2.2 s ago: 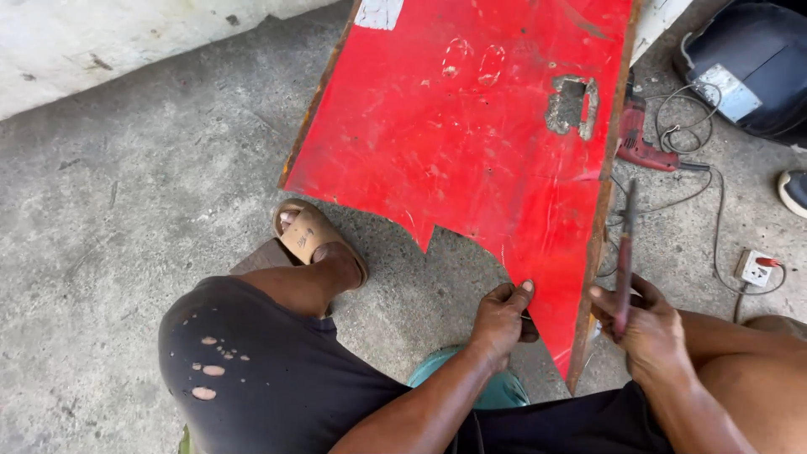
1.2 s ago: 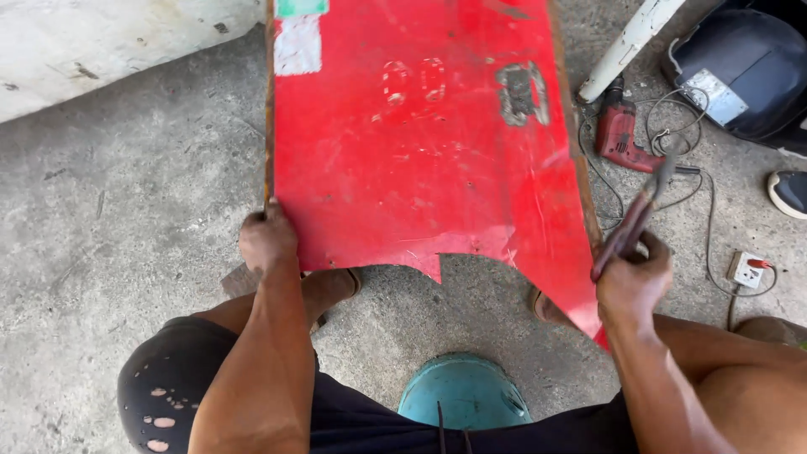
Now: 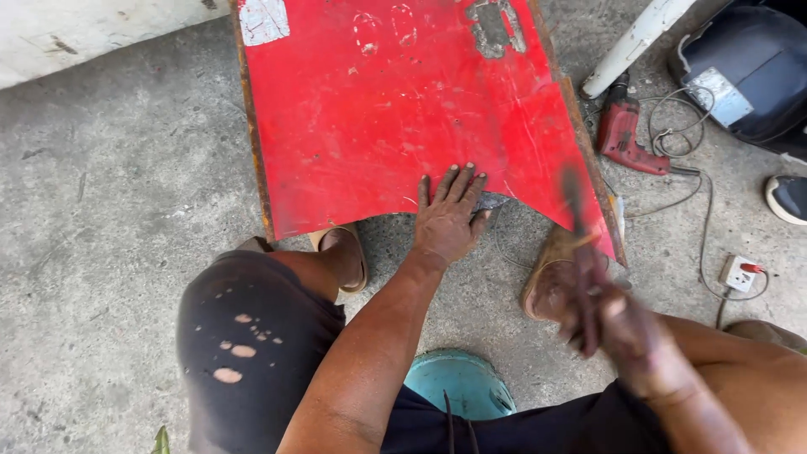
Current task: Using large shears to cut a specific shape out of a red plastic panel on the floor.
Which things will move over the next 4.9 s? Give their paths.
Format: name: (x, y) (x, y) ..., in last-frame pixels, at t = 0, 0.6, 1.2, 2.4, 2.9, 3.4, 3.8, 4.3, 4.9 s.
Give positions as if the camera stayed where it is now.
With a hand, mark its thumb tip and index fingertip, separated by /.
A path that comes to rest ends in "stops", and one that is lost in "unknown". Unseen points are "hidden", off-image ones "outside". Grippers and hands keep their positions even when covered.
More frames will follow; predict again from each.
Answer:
large red-handled shears: (583, 252) (529, 266) (524, 267) (526, 255) stops
left hand: (487, 210)/(480, 174) (479, 194)/(475, 161) (478, 193)/(476, 165) (469, 197)/(477, 168) (487, 209)/(485, 204) (541, 258)/(531, 260) (542, 255)/(532, 257) (551, 251)/(539, 258) (544, 235)/(526, 249)
right hand: (618, 296)/(570, 250) (533, 291)/(531, 305) (529, 307)/(527, 304) (524, 283)/(530, 279) (512, 284)/(522, 277) (527, 294)/(540, 288) (536, 273)/(528, 299) (544, 268)/(537, 300) (551, 272)/(541, 294)

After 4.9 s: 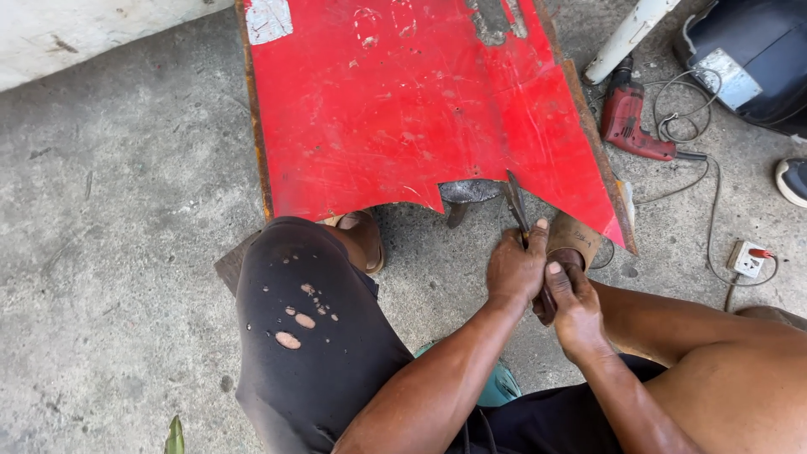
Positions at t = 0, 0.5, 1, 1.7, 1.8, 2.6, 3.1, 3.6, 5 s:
left hand: (547, 226)/(530, 240) (494, 204)/(489, 156) (491, 178)/(497, 158) (551, 244)/(541, 250) (546, 243)/(538, 248) (525, 223)/(519, 237) (477, 158)/(485, 133) (477, 162)/(484, 138) (543, 240)/(530, 237)
right hand: (554, 262)/(545, 285) (580, 274)/(548, 271) (532, 264)/(544, 256) (535, 271)/(537, 261) (567, 261)/(545, 250) (546, 260)/(543, 288) (568, 254)/(541, 266) (522, 261)/(536, 242) (519, 264)/(527, 266)

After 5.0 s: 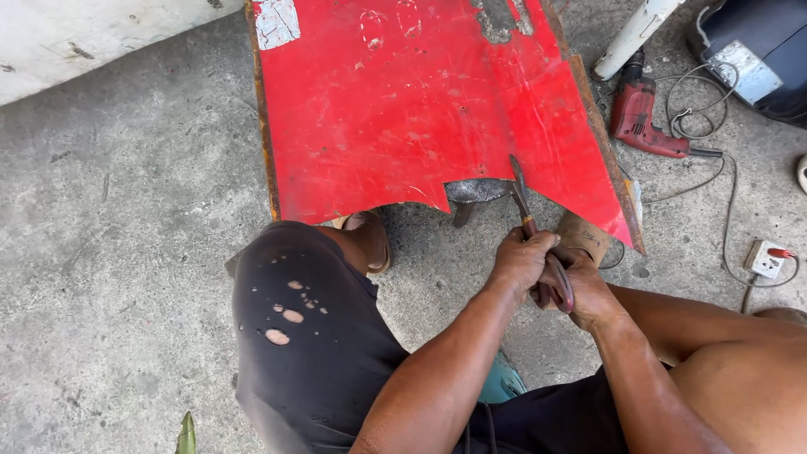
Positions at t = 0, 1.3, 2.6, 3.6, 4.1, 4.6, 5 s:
left hand: (550, 239)/(538, 235) (496, 210)/(479, 166) (484, 161)/(493, 131) (485, 160)/(491, 130) (484, 164)/(491, 133) (538, 202)/(510, 212) (555, 227)/(540, 234)
right hand: (526, 263)/(534, 265) (536, 243)/(530, 271) (538, 266)/(543, 251) (531, 250)/(539, 243) (525, 252)/(534, 239) (517, 256)/(526, 241) (567, 247)/(546, 234)

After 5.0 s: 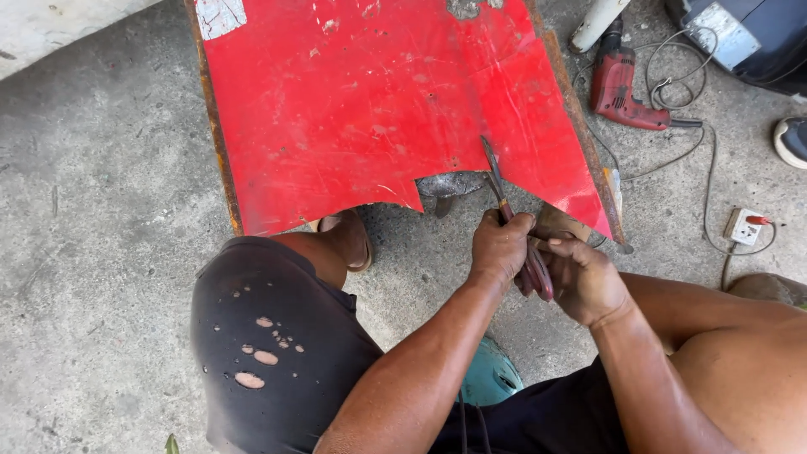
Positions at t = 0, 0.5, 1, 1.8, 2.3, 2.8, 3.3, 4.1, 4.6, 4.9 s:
left hand: (538, 217)/(524, 224) (541, 226)/(532, 235) (483, 204)/(467, 156) (464, 155)/(466, 124) (463, 160)/(464, 123) (530, 195)/(496, 210) (541, 210)/(524, 218) (475, 188)/(466, 129) (462, 148)/(469, 116) (467, 155)/(472, 119)
right hand: (550, 240)/(528, 226) (537, 235)/(535, 262) (534, 227)/(523, 254) (527, 251)/(531, 232) (521, 240)/(527, 226) (516, 240)/(524, 232) (536, 211)/(524, 247) (536, 219)/(516, 247) (541, 259)/(535, 229) (532, 224)/(531, 214)

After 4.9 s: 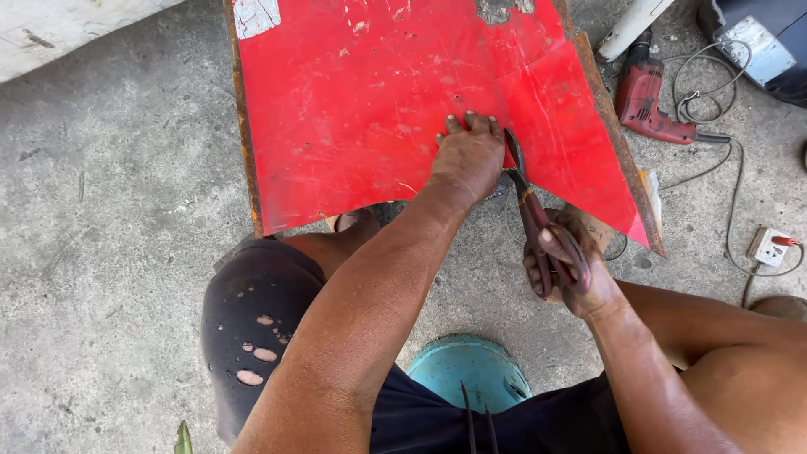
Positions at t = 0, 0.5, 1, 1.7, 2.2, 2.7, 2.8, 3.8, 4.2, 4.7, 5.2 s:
left hand: (481, 158)/(488, 121) (478, 165)/(490, 130) (550, 222)/(533, 216) (546, 226)/(538, 231) (499, 191)/(489, 135) (474, 170)/(480, 116) (474, 173)/(479, 117) (478, 172)/(489, 129) (570, 230)/(543, 223) (565, 222)/(539, 226) (559, 233)/(533, 227)
right hand: (545, 230)/(544, 220) (532, 239)/(537, 229) (531, 245)/(542, 240) (537, 230)/(530, 254) (547, 222)/(531, 251) (547, 232)/(530, 230) (550, 232)/(531, 230) (517, 233)/(528, 225) (534, 226)/(529, 227) (564, 224)/(546, 223) (545, 247)/(544, 234)

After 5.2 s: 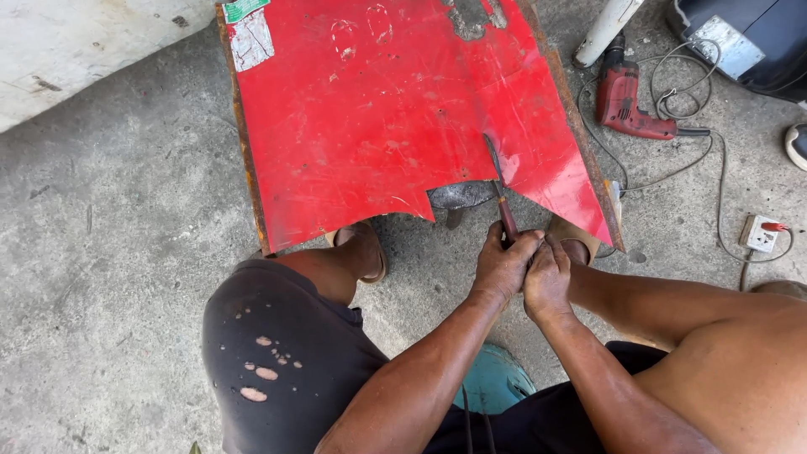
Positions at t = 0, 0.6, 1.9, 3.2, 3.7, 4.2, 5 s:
large red-handled shears: (506, 211) (509, 207) (506, 202) (504, 201) (501, 201) (517, 201) (511, 193)
left hand: (546, 233)/(523, 229) (470, 186)/(465, 125) (528, 219)/(497, 229) (486, 196)/(473, 137) (468, 168)/(465, 121) (473, 172)/(471, 120) (476, 184)/(471, 128)
right hand: (538, 248)/(537, 236) (533, 243)/(526, 222) (519, 230)/(523, 226) (531, 211)/(518, 229) (521, 230)/(509, 233) (533, 234)/(540, 221) (515, 215)/(532, 227)

